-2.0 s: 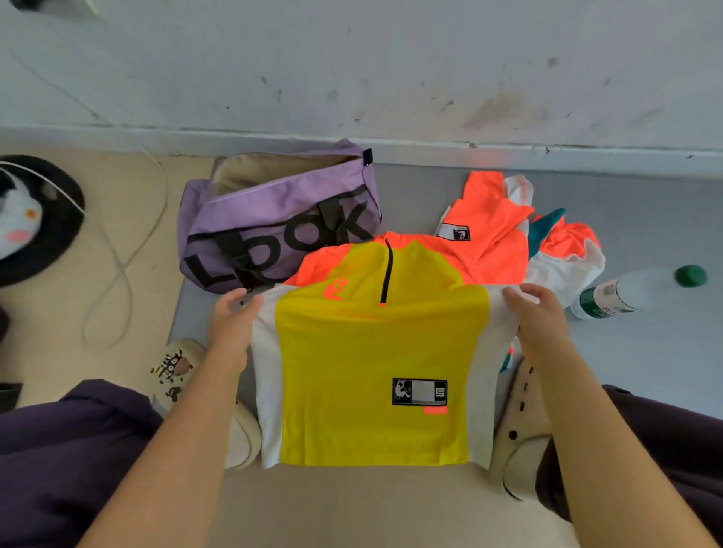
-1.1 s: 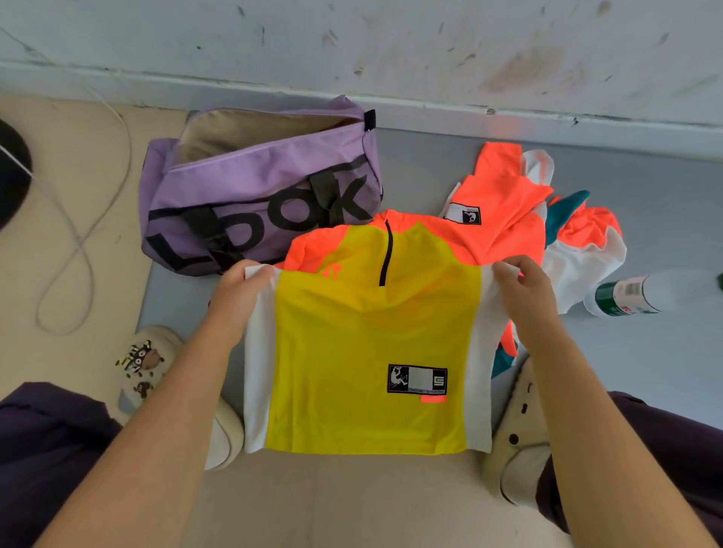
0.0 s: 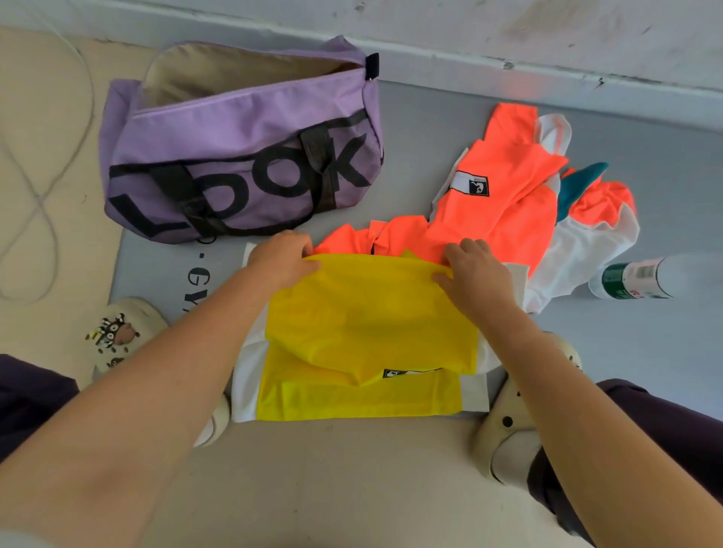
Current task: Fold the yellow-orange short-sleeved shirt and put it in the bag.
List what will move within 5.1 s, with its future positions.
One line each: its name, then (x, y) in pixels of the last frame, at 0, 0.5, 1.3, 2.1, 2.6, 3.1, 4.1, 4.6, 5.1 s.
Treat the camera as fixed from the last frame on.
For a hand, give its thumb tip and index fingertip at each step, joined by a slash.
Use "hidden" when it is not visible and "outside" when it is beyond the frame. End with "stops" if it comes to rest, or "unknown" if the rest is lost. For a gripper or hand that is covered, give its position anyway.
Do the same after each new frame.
yellow-orange short-sleeved shirt: (371, 322) (369, 332) (477, 125) (372, 360) (370, 352) (372, 351) (367, 349) (366, 351) (354, 326)
left hand: (319, 261)/(308, 258) (302, 301)/(279, 298) (269, 110)/(180, 172) (313, 318)/(298, 317) (271, 288)/(250, 302) (330, 284)/(312, 279) (341, 278)/(329, 264) (326, 272)/(302, 272) (276, 289)/(265, 292)
right hand: (439, 274)/(452, 260) (468, 305)/(485, 298) (696, 182)/(718, 187) (435, 328)/(446, 328) (418, 282)/(434, 273) (418, 275)/(422, 279) (399, 266)/(399, 240) (411, 267)/(420, 265) (353, 293)/(357, 274)

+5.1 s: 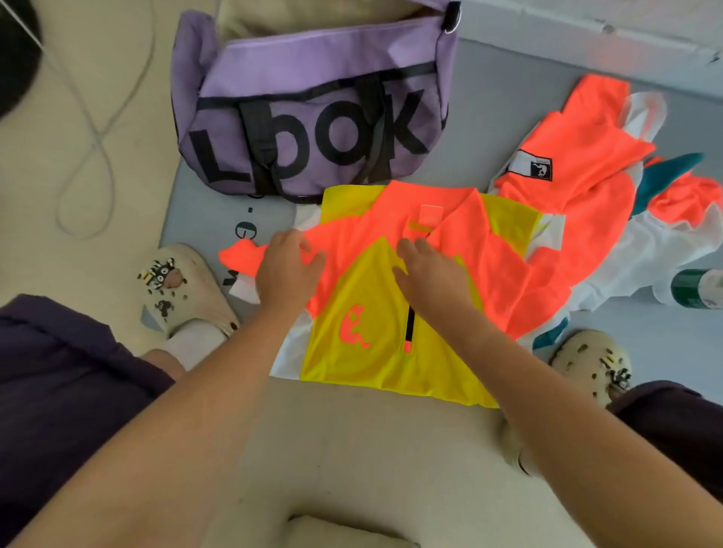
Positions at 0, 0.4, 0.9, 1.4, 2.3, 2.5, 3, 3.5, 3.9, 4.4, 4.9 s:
yellow-orange short-sleeved shirt: (395, 299) (403, 295) (399, 285) (401, 285) (403, 291) (405, 288) (402, 290) (423, 292) (422, 293) (420, 292) (421, 298)
left hand: (320, 253)/(309, 254) (296, 327)/(280, 347) (264, 269)/(261, 251) (265, 262)/(256, 269) (322, 260)/(312, 235) (323, 261)/(310, 266) (309, 257)/(303, 260) (422, 304)/(419, 267) (430, 316)/(418, 274) (492, 317)/(488, 272) (514, 296)/(497, 314)
right hand: (399, 266)/(405, 247) (355, 364)/(388, 299) (362, 336)/(393, 276) (367, 308)/(388, 280) (403, 279)/(400, 287) (381, 295)/(392, 307) (412, 312)/(418, 311) (514, 275)/(521, 257) (550, 302)/(554, 314) (530, 311)/(538, 310) (530, 319)/(524, 342)

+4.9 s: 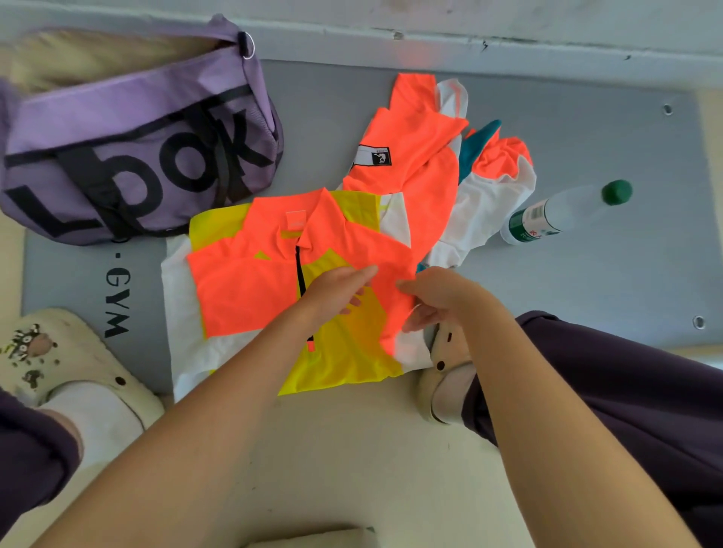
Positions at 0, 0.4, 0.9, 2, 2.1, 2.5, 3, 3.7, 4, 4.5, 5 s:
yellow-orange short-sleeved shirt: (299, 292) (293, 289) (295, 285) (297, 285) (296, 284) (295, 284) (294, 290) (294, 289) (288, 279) (282, 288) (262, 292)
left hand: (374, 267)/(371, 287) (347, 308)/(350, 299) (337, 306)/(328, 298) (326, 300)/(323, 288) (322, 298)/(321, 284) (325, 304)/(318, 287) (347, 333)/(345, 305) (351, 331)/(346, 308) (374, 294)/(363, 314) (359, 305)/(348, 317) (325, 302)/(320, 308)
right hand: (396, 282)/(401, 305) (395, 257)/(374, 244) (407, 228)/(395, 222) (389, 244)/(392, 239) (388, 247)/(392, 233) (400, 245)/(408, 234) (389, 329)/(412, 330) (390, 331)/(406, 332) (376, 325)/(376, 320) (381, 264)/(398, 281) (322, 241)/(337, 245)

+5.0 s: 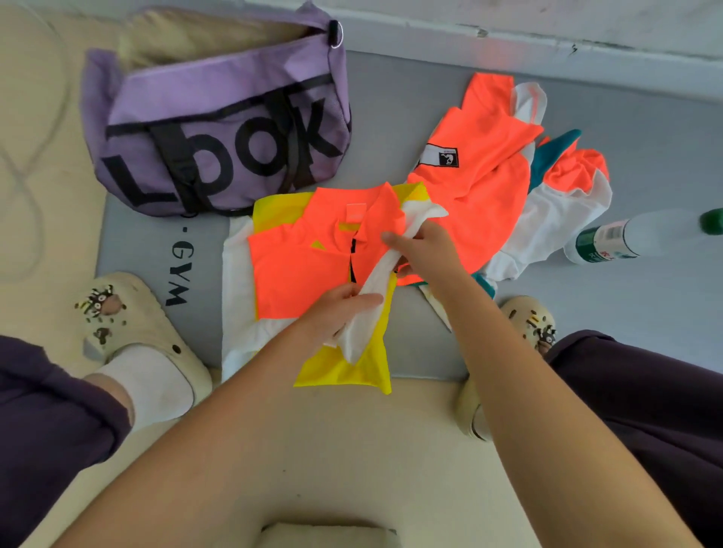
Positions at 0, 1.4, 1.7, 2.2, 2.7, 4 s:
yellow-orange short-sleeved shirt: (319, 282) (285, 298) (316, 321) (332, 332) (332, 290) (328, 297)
left hand: (379, 299)/(372, 305) (253, 326)/(233, 325) (300, 256)/(299, 243) (329, 286)/(318, 278) (293, 250)/(270, 222) (306, 296)/(267, 251)
right hand: (384, 238)/(397, 244) (327, 298)/(335, 297) (350, 311)/(357, 311) (374, 307)/(387, 300) (417, 252)/(430, 241) (363, 261)/(368, 247)

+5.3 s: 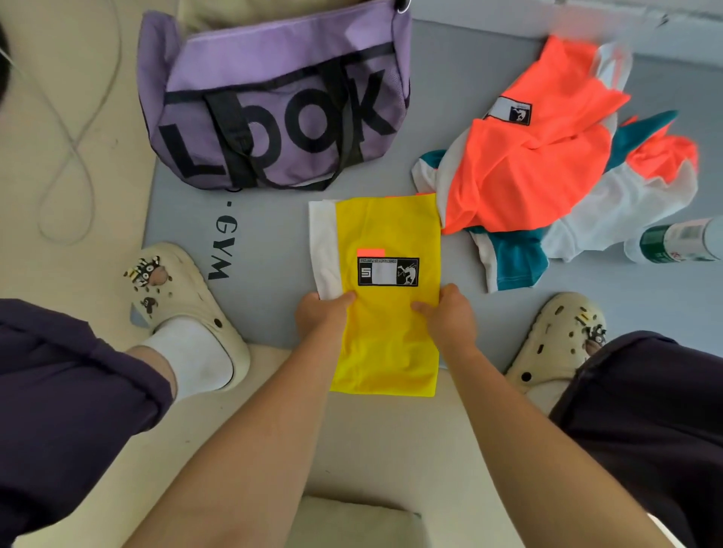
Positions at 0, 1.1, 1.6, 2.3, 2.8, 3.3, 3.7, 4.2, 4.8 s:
yellow-orange short-sleeved shirt: (381, 294) (371, 267) (369, 266) (367, 272) (372, 262) (369, 269) (370, 271) (367, 278) (284, 68)
left hand: (354, 290)/(334, 303) (335, 253)/(335, 236) (329, 258)/(328, 248) (326, 244)/(322, 238) (334, 255)/(331, 256) (326, 257)/(315, 267) (328, 247)/(316, 257) (343, 257)/(328, 265) (225, 20)/(205, 29)
right hand: (415, 300)/(435, 300) (432, 266)/(425, 249) (423, 262)/(424, 244) (420, 231)/(425, 230) (415, 254)/(429, 271) (424, 248)/(437, 270) (417, 260)/(428, 285) (400, 273)/(412, 288) (329, 28)/(348, 49)

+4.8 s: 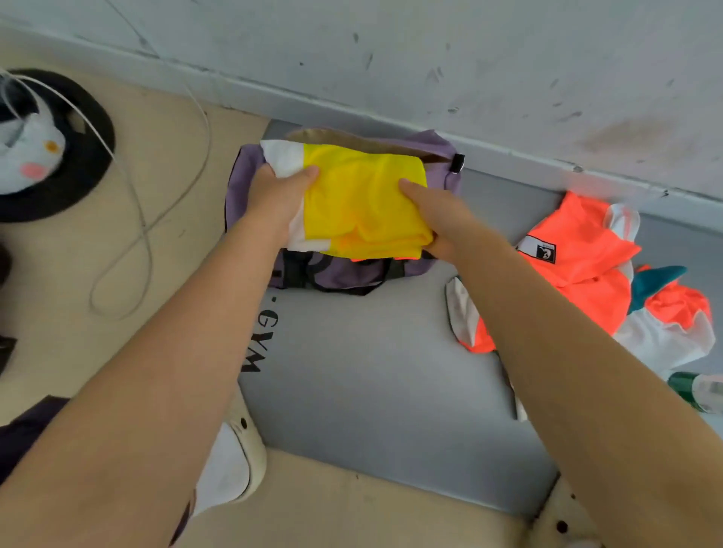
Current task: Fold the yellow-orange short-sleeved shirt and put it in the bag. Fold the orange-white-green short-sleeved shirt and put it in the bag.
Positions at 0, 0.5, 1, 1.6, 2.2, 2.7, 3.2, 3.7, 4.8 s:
yellow-orange short-sleeved shirt: (352, 201) (346, 200) (343, 187) (345, 192) (346, 182) stops
purple duffel bag: (339, 262) (339, 262) (339, 262) (340, 233) (335, 222) (351, 221) (314, 212) stops
orange-white-green shirt: (571, 271) (571, 271) (571, 271) (571, 271) (571, 271) (571, 271) (567, 287) (590, 290) outside
left hand: (316, 166)/(293, 166) (313, 191)/(291, 211) (308, 195)/(281, 163) (366, 215)/(349, 183) (404, 227)/(382, 241) (369, 195)/(333, 195) (513, 309)/(486, 285) (604, 308)/(585, 262) outside
right hand: (398, 181)/(407, 191) (385, 180)/(402, 182) (378, 183)/(397, 156) (398, 235)/(409, 216) (405, 240)/(413, 239) (425, 209)/(438, 190) (572, 327)/(589, 342) (631, 258)/(607, 289) unknown

